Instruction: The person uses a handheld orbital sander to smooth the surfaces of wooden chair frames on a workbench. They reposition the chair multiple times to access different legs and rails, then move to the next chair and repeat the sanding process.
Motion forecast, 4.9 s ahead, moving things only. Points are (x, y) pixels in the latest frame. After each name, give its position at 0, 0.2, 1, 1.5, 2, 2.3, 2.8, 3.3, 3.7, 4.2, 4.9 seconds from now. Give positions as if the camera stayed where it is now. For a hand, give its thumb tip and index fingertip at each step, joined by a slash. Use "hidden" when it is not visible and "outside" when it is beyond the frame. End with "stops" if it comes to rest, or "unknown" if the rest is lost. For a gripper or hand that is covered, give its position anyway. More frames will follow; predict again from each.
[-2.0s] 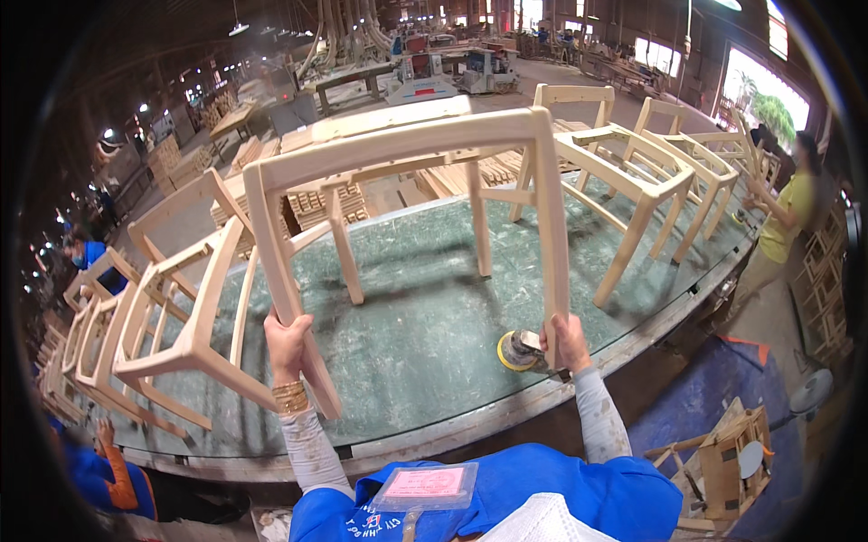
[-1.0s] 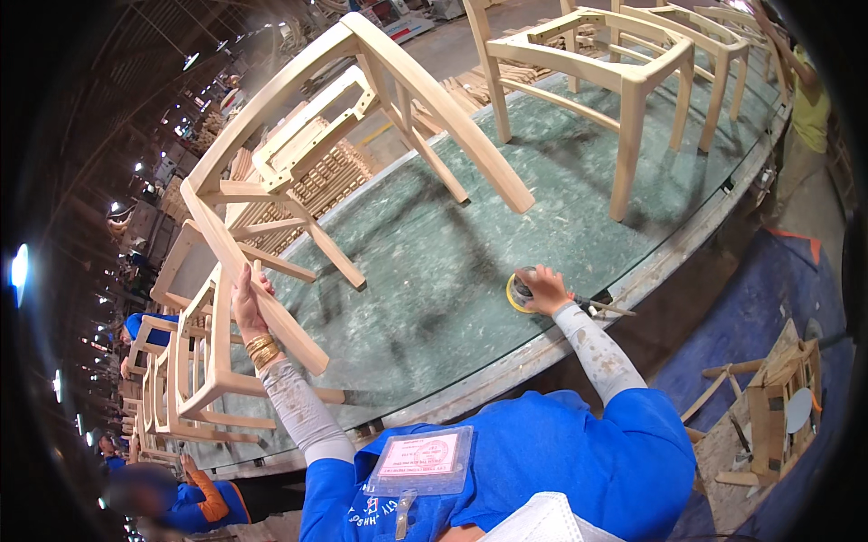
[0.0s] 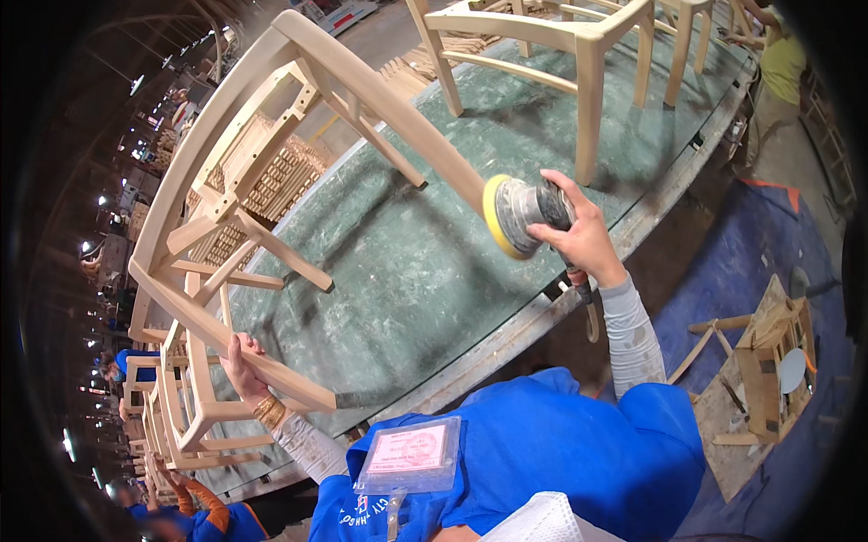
wooden chair frame: (271, 163) (269, 158) (274, 152) (276, 149) (276, 147) (279, 147) (283, 143) (279, 136) (273, 141) (253, 155) (220, 194)
orbital sander with yellow pad: (523, 214) (540, 226) (532, 217) (535, 216) (546, 219) (546, 222) (538, 197) (569, 197) (540, 194) (535, 179) (544, 293)
left hand: (230, 335)/(238, 337) (233, 336)/(240, 338) (234, 334)/(241, 337) (233, 331)/(239, 335) (236, 333)/(239, 334) (234, 332)/(239, 334) (233, 329)/(241, 333) (227, 324)/(235, 330) (227, 328)/(234, 329) (235, 317)/(235, 317) (216, 305)/(233, 287)
right hand: (536, 232)/(547, 177) (546, 237)/(558, 184) (542, 237)/(555, 183) (543, 237)/(559, 183) (553, 232)/(563, 179) (554, 238)/(567, 186) (549, 215)/(555, 162) (577, 212)/(585, 159) (553, 210)/(558, 155) (551, 199)/(558, 141) (561, 290)/(566, 241)

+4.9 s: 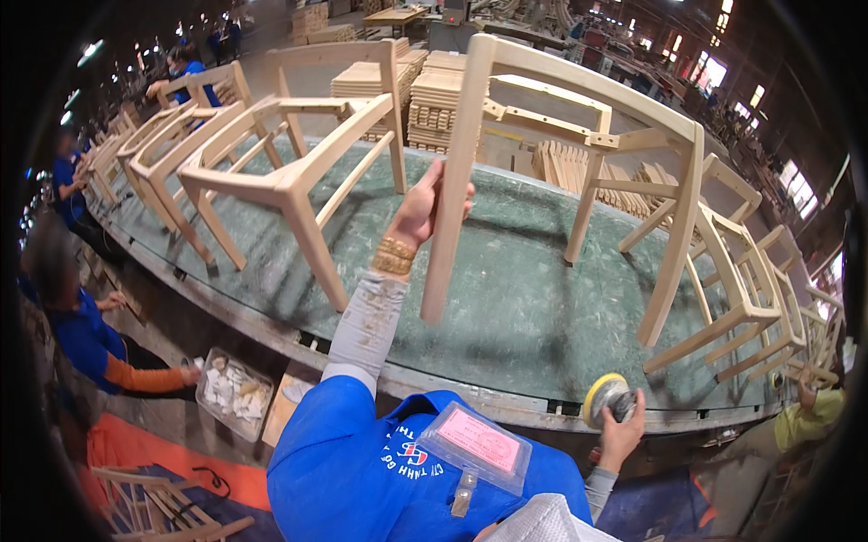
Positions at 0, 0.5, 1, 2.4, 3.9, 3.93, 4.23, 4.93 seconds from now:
wooden chair frame: (563, 135) (561, 156) (539, 137) (532, 166) (634, 204) (636, 206) (632, 222) (630, 216)
orbital sander with yellow pad: (609, 401) (534, 402) (489, 406) (510, 367) (468, 343) stops
left hand: (440, 161)/(467, 171) (462, 158)/(485, 158) (474, 162)/(489, 168) (491, 306)/(494, 277) (541, 264)/(532, 257) (540, 267)/(532, 258) (537, 297)/(528, 288) (388, 318)/(379, 332)
right hand: (607, 409)/(640, 386) (534, 411)/(565, 382) (494, 416)/(523, 386) (514, 379)/(542, 346) (669, 315)/(676, 318) (667, 317)/(674, 319) (651, 339)/(661, 343) (494, 369)/(496, 355)

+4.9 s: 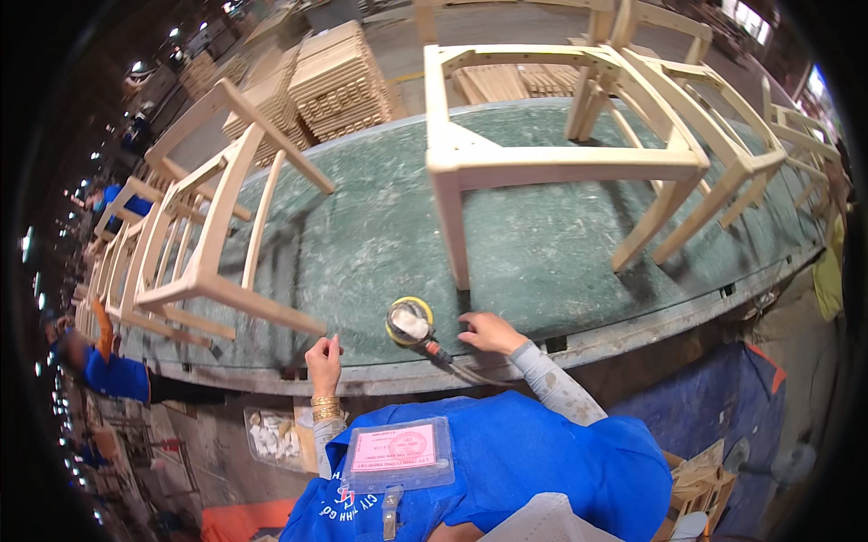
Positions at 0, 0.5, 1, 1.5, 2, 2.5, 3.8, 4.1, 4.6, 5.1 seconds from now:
wooden chair frame: (210, 230) (210, 230) (220, 230) (231, 257) (208, 190) (208, 183) (220, 224) (224, 221) stops
orbital sander with yellow pad: (411, 321) (406, 324) (416, 323) (416, 323) (416, 323) (414, 321) (276, 177) (262, 145) (265, 145) (257, 136)
left hand: (335, 336)/(336, 352) (288, 323)/(263, 319) (288, 321)/(285, 319) (226, 404)/(229, 391) (124, 314)/(145, 314) (121, 308)/(140, 309) (154, 366)/(174, 357) (157, 367)/(176, 359) stops
right hand: (461, 338)/(460, 320) (396, 327)/(398, 312) (326, 296)/(333, 297) (294, 210)/(282, 226) (286, 262)/(286, 251) (416, 336)/(409, 298) (283, 190)/(272, 137) (268, 156)/(252, 108) stops

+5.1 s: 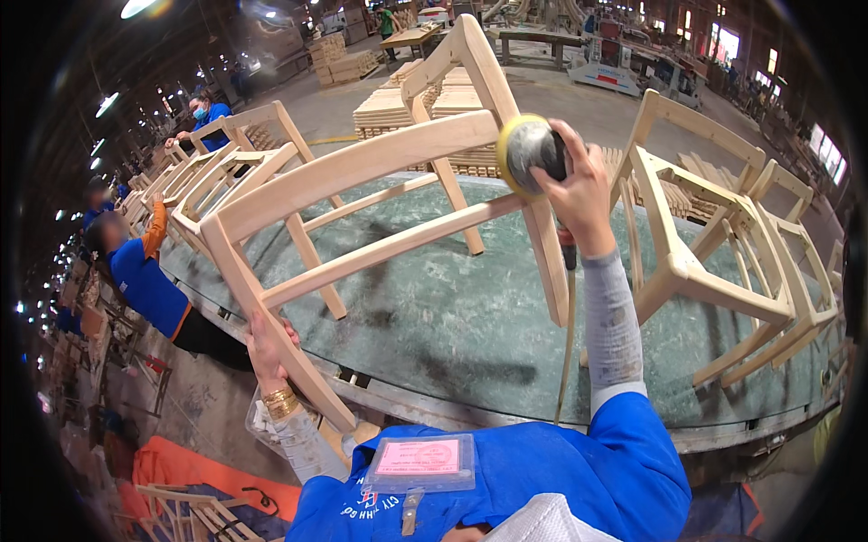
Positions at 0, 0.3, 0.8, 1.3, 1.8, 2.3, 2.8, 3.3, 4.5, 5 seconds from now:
wooden chair frame: (377, 196) (378, 198) (380, 202) (380, 199) (384, 196) (379, 193) (377, 197) (381, 187) (372, 161) (376, 158)
orbital sander with yellow pad: (533, 154) (531, 141) (536, 163) (537, 161) (520, 97) (537, 172) (504, 118) (507, 98) (571, 299) (572, 302)
left hand: (251, 310)/(276, 319) (255, 315)/(278, 321) (258, 322)/(280, 326) (260, 318)/(279, 324) (262, 325)/(284, 330) (262, 317)/(280, 323) (261, 321)/(277, 322) (259, 309)/(277, 313) (229, 234)/(251, 250) (229, 231)/(252, 252)
right hand: (539, 175)/(555, 125) (541, 161)/(556, 113) (549, 183)/(564, 132) (552, 180)/(564, 129) (535, 115)/(551, 64) (547, 179)/(563, 129) (516, 115)/(531, 65) (523, 114)/(537, 64) (566, 317)/(594, 282) (570, 316)/(596, 284)

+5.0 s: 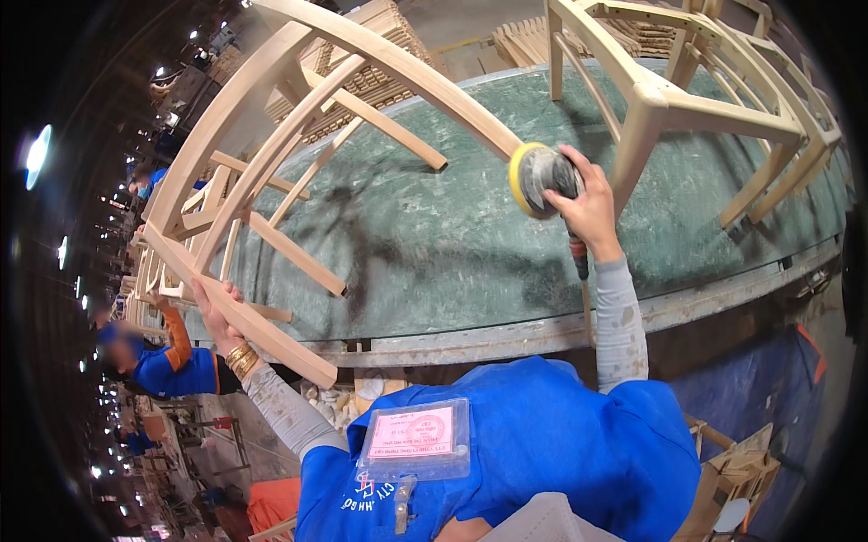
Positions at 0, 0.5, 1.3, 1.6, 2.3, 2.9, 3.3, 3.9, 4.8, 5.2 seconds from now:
wooden chair frame: (285, 135) (288, 133) (268, 167) (251, 169) (235, 189) (229, 203) (246, 196) (337, 153) (276, 122) (308, 103)
orbital sander with yellow pad: (545, 180) (567, 192) (560, 148) (577, 146) (510, 276) (502, 285) stops
left hand: (191, 282)/(221, 287) (195, 287)/(224, 289) (200, 292)/(228, 280) (198, 283)/(230, 258) (196, 261)/(227, 231) (207, 253)/(236, 227) (236, 277)/(260, 254) (300, 229)/(298, 229) (219, 221)/(219, 220) (215, 214)/(218, 216)
right hand: (553, 196)/(565, 150) (571, 197)/(582, 152) (571, 157)/(572, 113) (581, 152)/(585, 109) (512, 286)/(517, 241) (493, 271)/(493, 237) (337, 367)/(331, 320) (366, 384)/(377, 351) (476, 163)/(477, 167) (503, 268)/(508, 238)

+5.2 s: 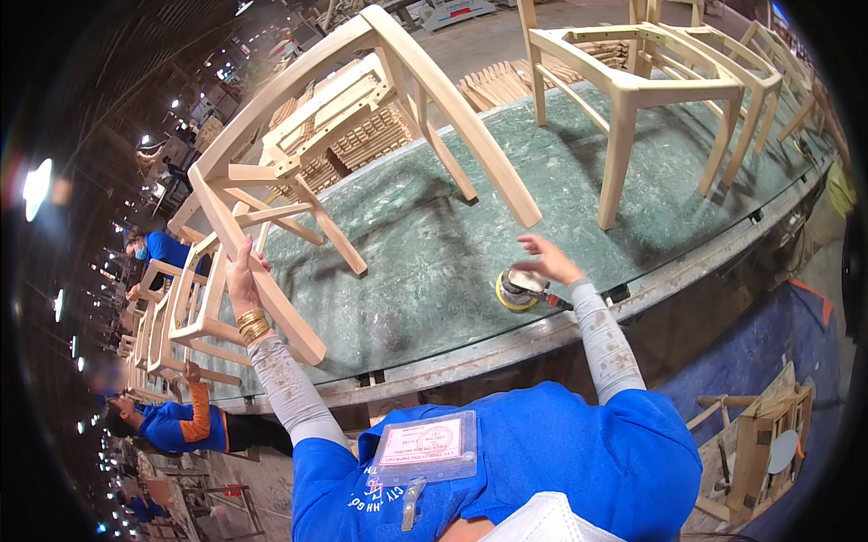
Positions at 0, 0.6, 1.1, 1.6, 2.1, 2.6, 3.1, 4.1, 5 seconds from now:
wooden chair frame: (332, 142) (325, 145) (328, 151) (326, 158) (324, 157) (315, 165) (320, 165) (288, 178) (268, 218)
orbital sander with yellow pad: (521, 286) (472, 303) (455, 72) (466, 81) (431, 63) (431, 53) (481, 63) (387, 285) (347, 281)
left hand: (248, 241)/(248, 247) (252, 253)/(254, 261) (278, 281)/(265, 280) (284, 293)/(267, 289) (287, 299)/(270, 293) (291, 300)/(275, 296) (296, 307)/(277, 299) (252, 284)/(270, 266) (280, 267)/(287, 242)
right hand: (514, 267)/(512, 243) (487, 311)/(469, 275) (473, 82)/(466, 30) (485, 89)/(476, 35) (457, 70)/(438, 17) (456, 66)/(433, 13) (484, 66)/(489, 15) (411, 289)/(386, 249) (365, 292)/(331, 255)

